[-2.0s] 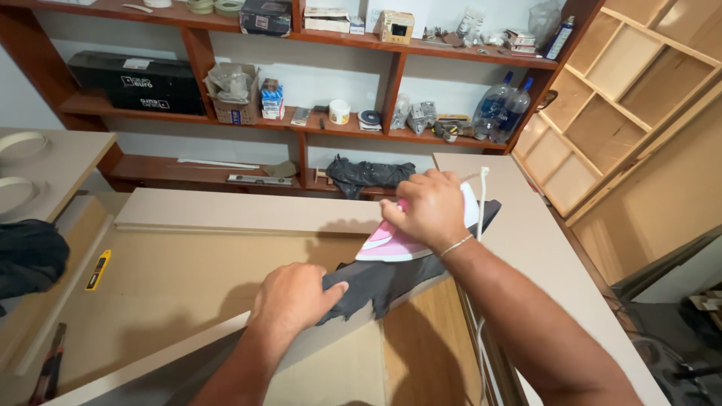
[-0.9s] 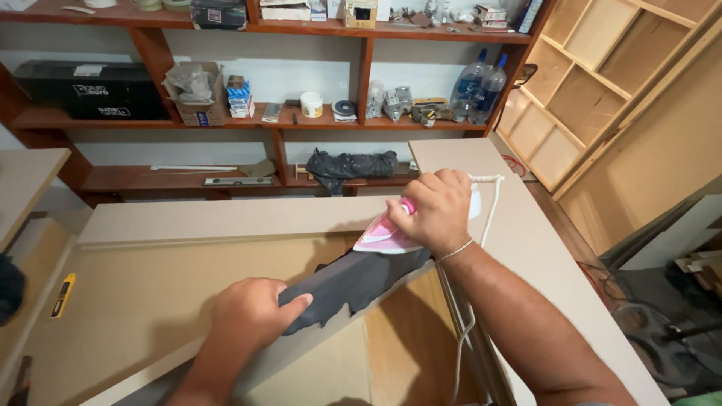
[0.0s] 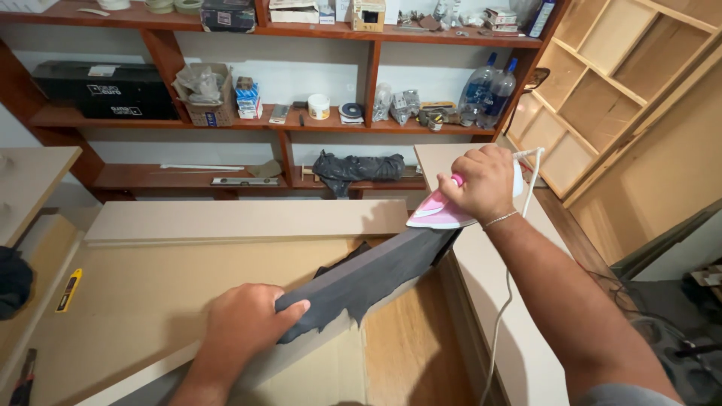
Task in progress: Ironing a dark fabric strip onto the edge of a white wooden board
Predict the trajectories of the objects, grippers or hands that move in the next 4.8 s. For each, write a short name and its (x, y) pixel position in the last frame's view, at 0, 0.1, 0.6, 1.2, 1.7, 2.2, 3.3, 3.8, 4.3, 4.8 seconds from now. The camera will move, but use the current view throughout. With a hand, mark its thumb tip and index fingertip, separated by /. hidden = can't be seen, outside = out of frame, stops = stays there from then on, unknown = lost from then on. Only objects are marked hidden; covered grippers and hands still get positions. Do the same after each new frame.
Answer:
pink and white clothes iron: (457, 201) (459, 199) (450, 204) (366, 247) (363, 256) (442, 214) (464, 198) (472, 196) (439, 214) (423, 218)
dark grey cloth: (367, 276) (367, 276) (365, 278) (357, 295) (361, 296) (368, 280) (374, 275) (378, 277) (368, 281) (365, 278)
long white wooden board: (299, 344) (298, 345) (288, 347) (277, 356) (293, 350) (303, 342) (309, 341) (307, 343) (310, 338) (311, 334)
right hand: (441, 176)/(458, 179) (443, 176)/(459, 178) (431, 177)/(447, 181) (336, 219)/(360, 220) (330, 230)/(360, 229) (421, 186)/(438, 191) (447, 172)/(461, 173) (459, 170)/(472, 175) (423, 181)/(435, 195) (403, 186)/(419, 194)

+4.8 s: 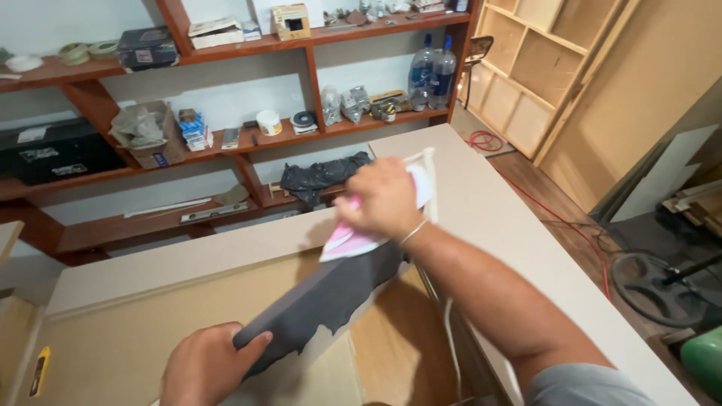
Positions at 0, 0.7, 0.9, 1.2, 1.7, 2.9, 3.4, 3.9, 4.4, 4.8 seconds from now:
pink and white clothes iron: (370, 223) (361, 229) (330, 257) (295, 293) (306, 285) (304, 287) (304, 289) (305, 293) (354, 248) (330, 272)
dark grey cloth: (327, 295) (327, 300) (328, 308) (325, 323) (308, 335) (283, 383) (300, 353) (309, 352) (314, 323) (307, 333)
long white wooden board: (276, 370) outside outside outside outside outside outside outside outside (245, 395)
left hand: (264, 334)/(240, 364) (278, 347)/(245, 299) (279, 352)/(238, 286) (276, 358)/(234, 286) (185, 331)/(181, 309) outside (219, 383)/(227, 377) (239, 377)/(222, 363) (233, 374)/(225, 378) (232, 373)/(223, 384)
right hand: (342, 196)/(362, 200) (332, 204)/(354, 203) (297, 233)/(322, 228) (253, 271)/(282, 265) (268, 263)/(295, 255) (269, 262)/(297, 262) (269, 264)/(297, 266) (267, 268)/(293, 268) (320, 225)/(343, 224) (290, 252)/(322, 251)

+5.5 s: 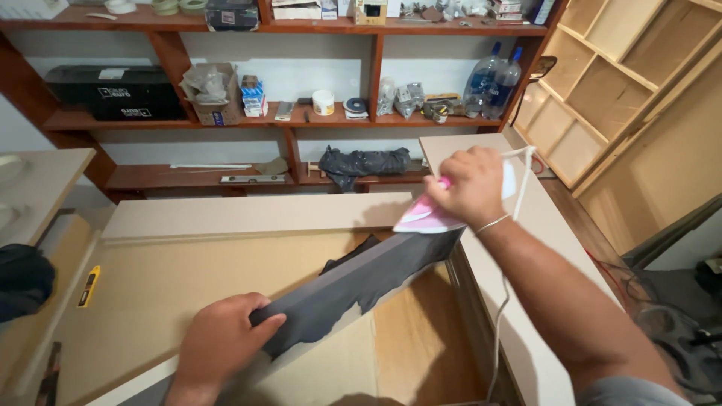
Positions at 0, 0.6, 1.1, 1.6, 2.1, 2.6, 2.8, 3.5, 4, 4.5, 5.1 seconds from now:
pink and white clothes iron: (448, 205) (366, 248) (470, 189) (445, 208) (354, 264) (448, 207) (463, 195) (448, 288) (399, 347) (407, 352) (405, 351)
dark grey cloth: (355, 282) (351, 294) (367, 279) (360, 281) (352, 304) (358, 284) (359, 284) (356, 287) (377, 277) (383, 274) (372, 275)
long white wooden board: (288, 338) (294, 339) (307, 338) (295, 345) (285, 357) (292, 347) (288, 355) (264, 374) (299, 347) (325, 330) (321, 325)
left hand: (278, 317)/(265, 314) (276, 316)/(263, 319) (279, 321)/(266, 328) (280, 318)/(265, 320) (281, 318)/(258, 333) (280, 321)/(265, 323) (277, 320)/(260, 330) (279, 324)/(270, 320) (280, 321)/(262, 328) (281, 321)/(268, 328) (282, 321)/(264, 334)
right hand: (427, 178)/(446, 182) (334, 219)/(360, 221) (446, 160)/(463, 167) (427, 176)/(444, 183) (324, 232)/(351, 236) (427, 175)/(445, 184) (445, 167)/(466, 170) (458, 235)/(460, 253) (423, 313)/(420, 332) (431, 324)/(429, 336) (362, 226)/(365, 206)

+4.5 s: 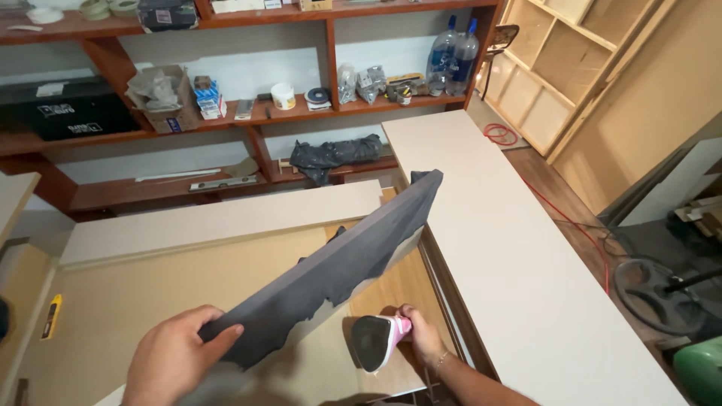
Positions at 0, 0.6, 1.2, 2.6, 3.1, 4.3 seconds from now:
dark grey cloth: (333, 268) (322, 272) (323, 270) (350, 265) (358, 265) (340, 267)
long white wooden board: (276, 333) (274, 328) (274, 326) (297, 313) (302, 316) (233, 374)
right hand: (404, 308)/(402, 320) (312, 221)/(319, 200) (323, 210)/(321, 190) (447, 179)/(436, 201) (456, 194)/(439, 207) (436, 180)/(436, 175)

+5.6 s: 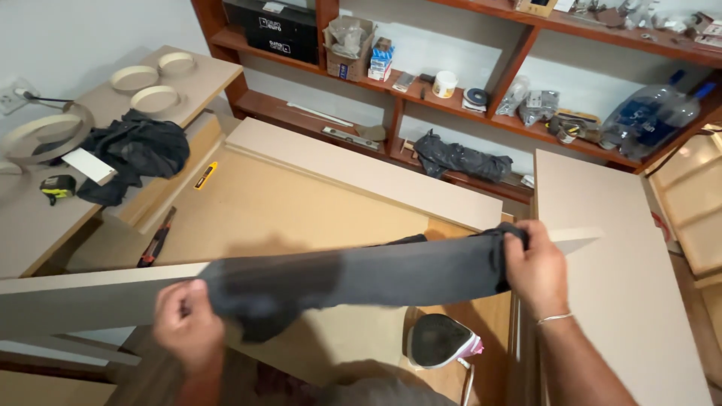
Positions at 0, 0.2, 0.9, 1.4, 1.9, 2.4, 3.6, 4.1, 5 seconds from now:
dark grey cloth: (361, 276) (326, 282) (319, 301) (323, 298) (324, 302) (305, 273) (290, 271) (265, 272) (297, 278)
long white wooden board: (271, 295) (271, 295) (271, 295) (275, 292) (271, 283) (281, 275) (283, 285) (301, 278) (359, 270)
left hand: (196, 283)/(202, 291) (134, 291)/(142, 296) (168, 264)/(154, 255) (163, 258)/(154, 263) (178, 250)/(157, 253) (179, 245)/(158, 252) (118, 267)/(117, 277) (90, 289)/(76, 286) (254, 260)/(239, 239)
right hand: (513, 236)/(514, 229) (477, 242)/(479, 232) (454, 269)/(460, 268) (460, 269)/(476, 281) (488, 258)/(486, 251) (443, 224)/(445, 222) (441, 211)/(444, 222) (438, 214)/(442, 223) (478, 246)/(485, 227)

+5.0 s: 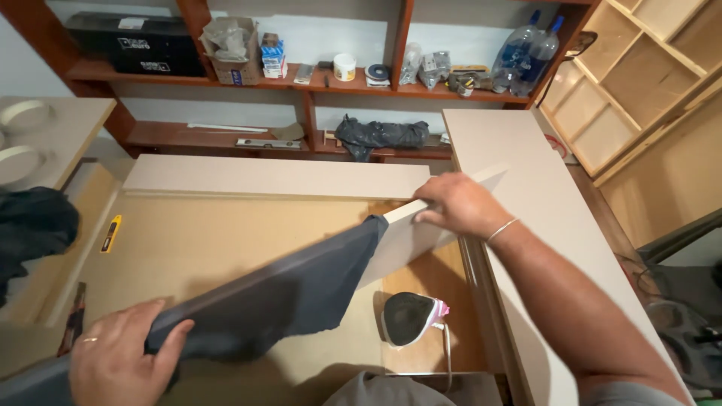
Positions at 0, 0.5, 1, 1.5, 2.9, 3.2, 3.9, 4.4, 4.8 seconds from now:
dark grey cloth: (254, 307) (217, 304) stops
long white wooden board: (310, 282) (339, 263) (390, 219) (391, 220) (389, 220) (393, 218) (397, 214) stops
left hand: (189, 317)/(163, 301) (450, 221)/(442, 187) (491, 167)/(483, 163) (484, 174)/(475, 164) (482, 174)/(475, 163) (482, 170)/(477, 155) (486, 155)/(485, 148) (490, 162)/(491, 150) (479, 168)/(477, 152)
right hand: (414, 220)/(415, 200) (485, 185)/(485, 170) (491, 173)/(489, 161) (492, 171)/(488, 159) (492, 170)/(488, 158) (493, 168)/(489, 147) (489, 168)/(487, 146) (492, 170)/(490, 151) (489, 178)/(490, 152)

